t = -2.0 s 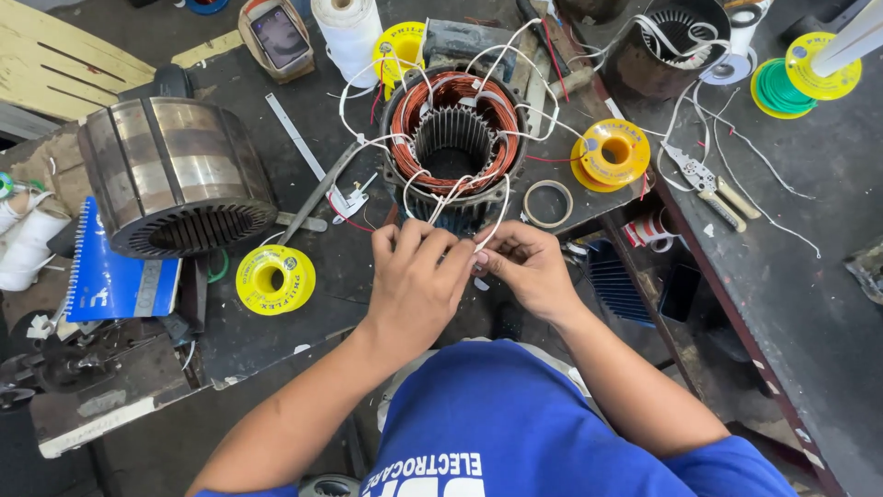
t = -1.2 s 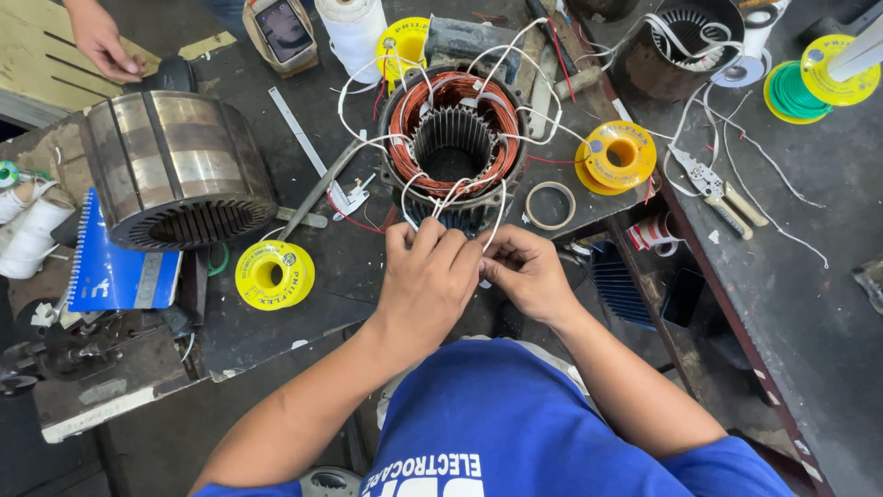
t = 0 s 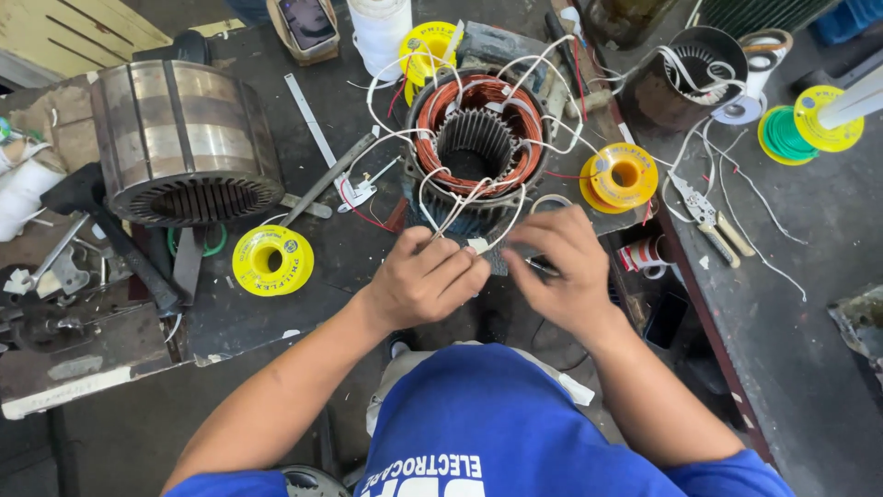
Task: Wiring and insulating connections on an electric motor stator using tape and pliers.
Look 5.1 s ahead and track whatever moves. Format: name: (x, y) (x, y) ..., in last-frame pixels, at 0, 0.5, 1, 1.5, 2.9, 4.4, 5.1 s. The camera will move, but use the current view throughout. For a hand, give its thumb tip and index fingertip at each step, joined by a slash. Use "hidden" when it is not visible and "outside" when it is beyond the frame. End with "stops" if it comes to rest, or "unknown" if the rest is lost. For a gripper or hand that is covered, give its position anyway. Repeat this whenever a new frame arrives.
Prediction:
left hand: (479, 262)/(481, 264) (485, 267)/(468, 256) (484, 251)/(484, 258) (500, 261)/(507, 256) (530, 261)/(524, 261) (509, 251)/(500, 251) (466, 253)/(455, 222)
right hand: (498, 249)/(504, 236) (496, 246)/(501, 248) (497, 259)/(491, 244) (522, 273)/(518, 274) (521, 302)/(523, 303) (590, 231)/(593, 230) (508, 251)/(509, 242)

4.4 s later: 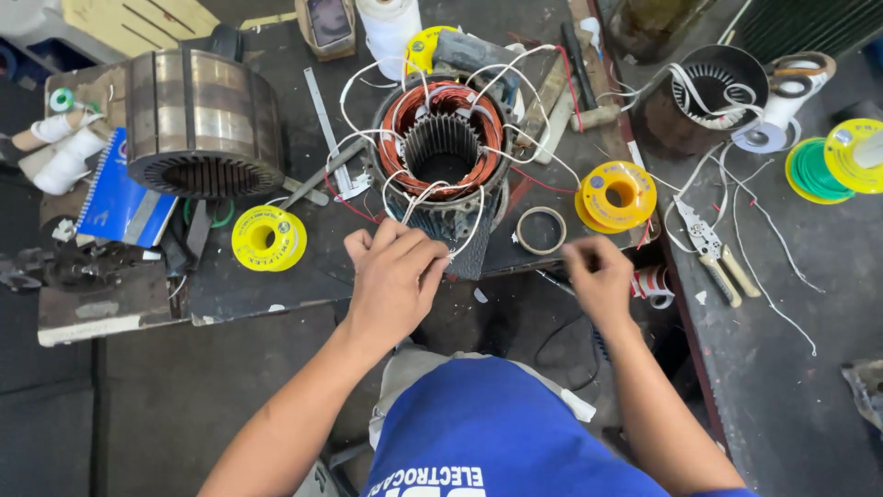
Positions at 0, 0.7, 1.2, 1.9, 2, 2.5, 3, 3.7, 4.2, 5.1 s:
left hand: (450, 254)/(443, 254) (402, 251)/(396, 219) (398, 247)/(383, 211) (405, 228)/(402, 222) (419, 241)/(420, 232) (438, 250)/(428, 247) (444, 250)/(436, 252) (409, 245)/(416, 218) (408, 247)/(405, 247) (409, 244)/(398, 250)
right hand: (566, 247)/(569, 246) (443, 254)/(445, 245) (411, 256)/(423, 252) (456, 241)/(459, 238) (448, 245)/(454, 242) (444, 245)/(446, 244) (451, 247)/(451, 247) (402, 252)/(416, 246) (428, 247)/(436, 246) (429, 244)/(445, 244)

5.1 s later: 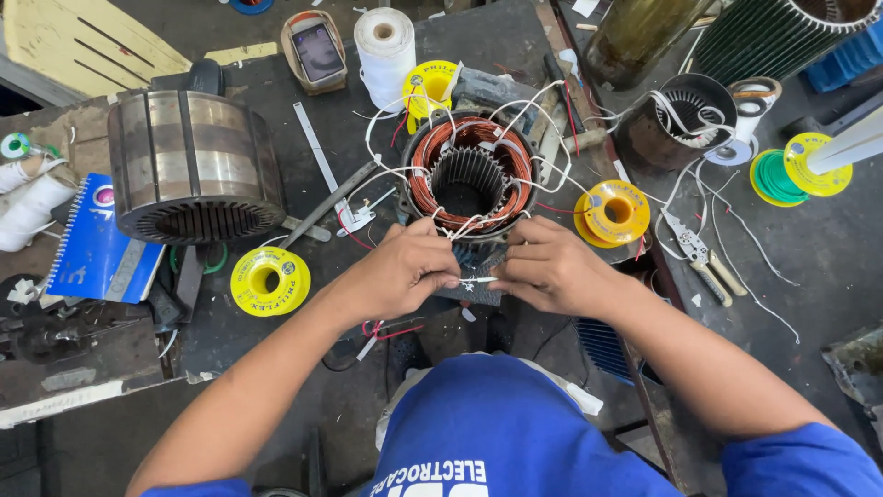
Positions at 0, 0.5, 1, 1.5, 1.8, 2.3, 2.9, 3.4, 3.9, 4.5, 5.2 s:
left hand: (460, 281)/(448, 287) (457, 280)/(446, 287) (461, 287)/(455, 286) (460, 277)/(447, 284) (459, 278)/(448, 285) (426, 285)/(445, 256) (390, 328)/(392, 291) (362, 322)/(360, 295) (390, 304)/(373, 258) (444, 322)/(427, 282) (505, 306)/(507, 280)
right hand: (488, 281)/(502, 279) (504, 276)/(506, 271) (483, 295)/(481, 273) (475, 279)/(482, 281) (469, 287)/(470, 276) (561, 260)/(550, 245) (493, 265)/(543, 218) (446, 278)/(515, 237) (535, 304)/(537, 292) (579, 277)/(572, 262) (569, 276)/(562, 265)

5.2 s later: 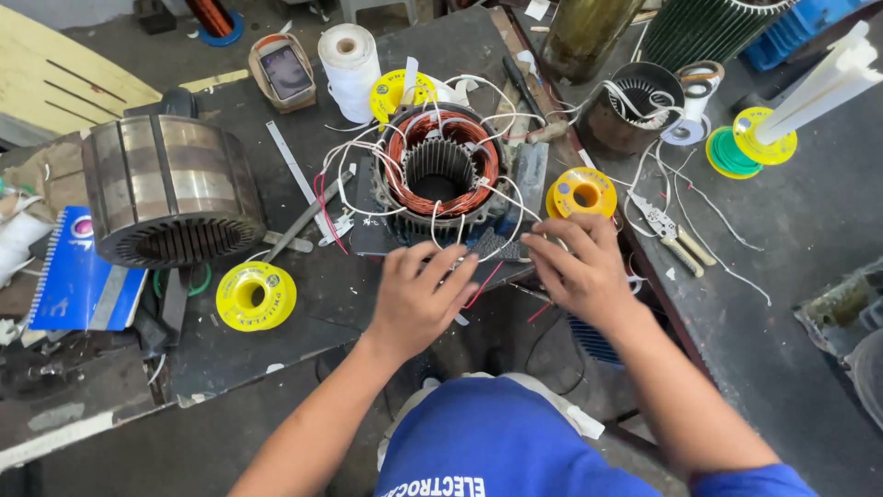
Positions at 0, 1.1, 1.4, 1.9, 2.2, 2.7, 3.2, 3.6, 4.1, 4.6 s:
roll of masking tape: (523, 238) (523, 238) (558, 246) (608, 270) (622, 264) (618, 282) (600, 283) (598, 294) (607, 310) (565, 299)
left hand: (476, 284)/(475, 259) (473, 304)/(467, 304) (502, 308)/(494, 318) (635, 296)/(636, 275) (638, 304)/(636, 294) (597, 315)/(640, 294) (597, 325)/(615, 323) (618, 327)/(627, 304) (598, 319)/(614, 320) (607, 344)/(574, 289)
right hand: (533, 249)/(525, 239) (559, 261)/(541, 240) (563, 265)/(567, 264) (621, 311)/(618, 308) (662, 305)/(657, 281) (626, 328)/(647, 236) (628, 334)/(620, 237) (591, 335)/(615, 256) (642, 315)/(625, 288) (589, 323)/(591, 289)

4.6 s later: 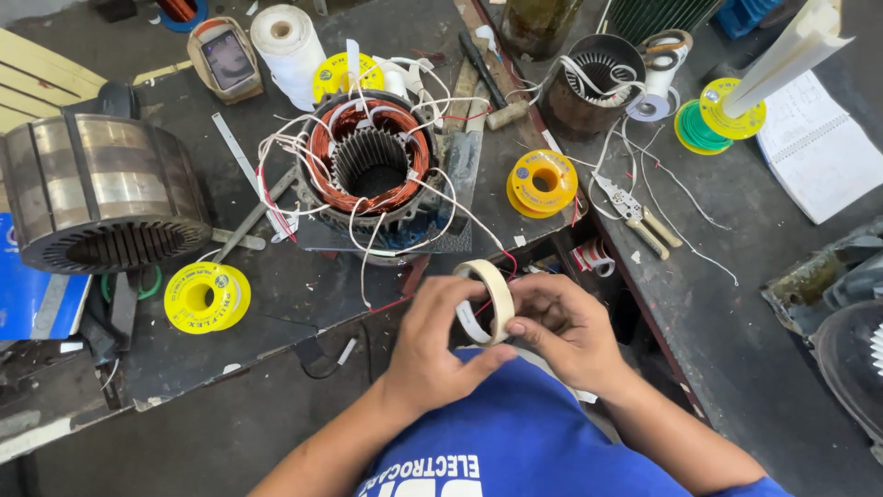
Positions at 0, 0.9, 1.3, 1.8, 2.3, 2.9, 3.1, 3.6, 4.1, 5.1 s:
roll of masking tape: (483, 301) (473, 281) (472, 276) (480, 271) (509, 272) (542, 240) (550, 188) (615, 138) (599, 167) (541, 177)
strip of masking tape: hidden hidden hidden hidden (548, 286) (632, 238) (648, 215) (651, 201) (654, 185) (642, 214)
left hand: (510, 352)/(484, 292) (501, 316)/(499, 298) (500, 309)/(499, 292) (507, 303)/(508, 284) (537, 299)/(520, 300) (572, 270)/(556, 271) (584, 226)/(579, 219) (655, 188)/(645, 179) (645, 190)/(627, 202) (640, 199)/(633, 188)
right hand: (510, 325)/(512, 289) (506, 306)/(509, 287) (506, 297)/(506, 293) (521, 288)/(519, 277) (565, 272)/(560, 279) (694, 208)/(687, 223) (723, 206)/(714, 215) (760, 188)/(784, 149) (655, 182)/(655, 185) (628, 217)/(633, 199)

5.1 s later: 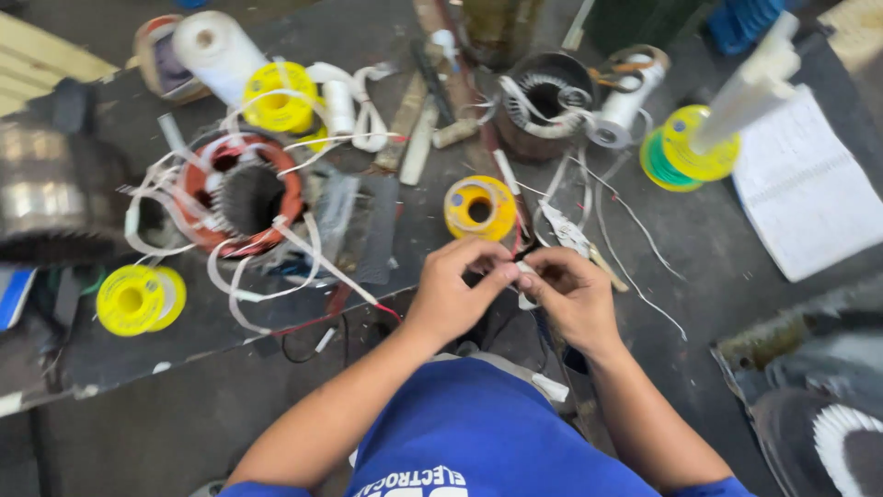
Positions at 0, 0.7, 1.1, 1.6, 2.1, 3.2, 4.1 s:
motor stator with copper windings and white leads: (237, 196) (237, 196) (237, 196) (237, 196) (237, 196) (237, 196) (216, 204)
strip of masking tape: (524, 280) (264, 395) (265, 371) (301, 318) (266, 322) (255, 322) (179, 288)
left hand: (516, 268)/(510, 254) (230, 382)/(230, 387) (228, 356)/(226, 356) (247, 303)/(252, 289) (233, 312)/(241, 305) (219, 310)/(219, 311) (164, 296)/(189, 317)
right hand: (516, 279)/(526, 260) (287, 391)/(295, 334) (288, 346)/(294, 335) (299, 306)/(307, 299) (285, 302)/(294, 297) (279, 305)/(280, 289) (184, 250)/(186, 221)

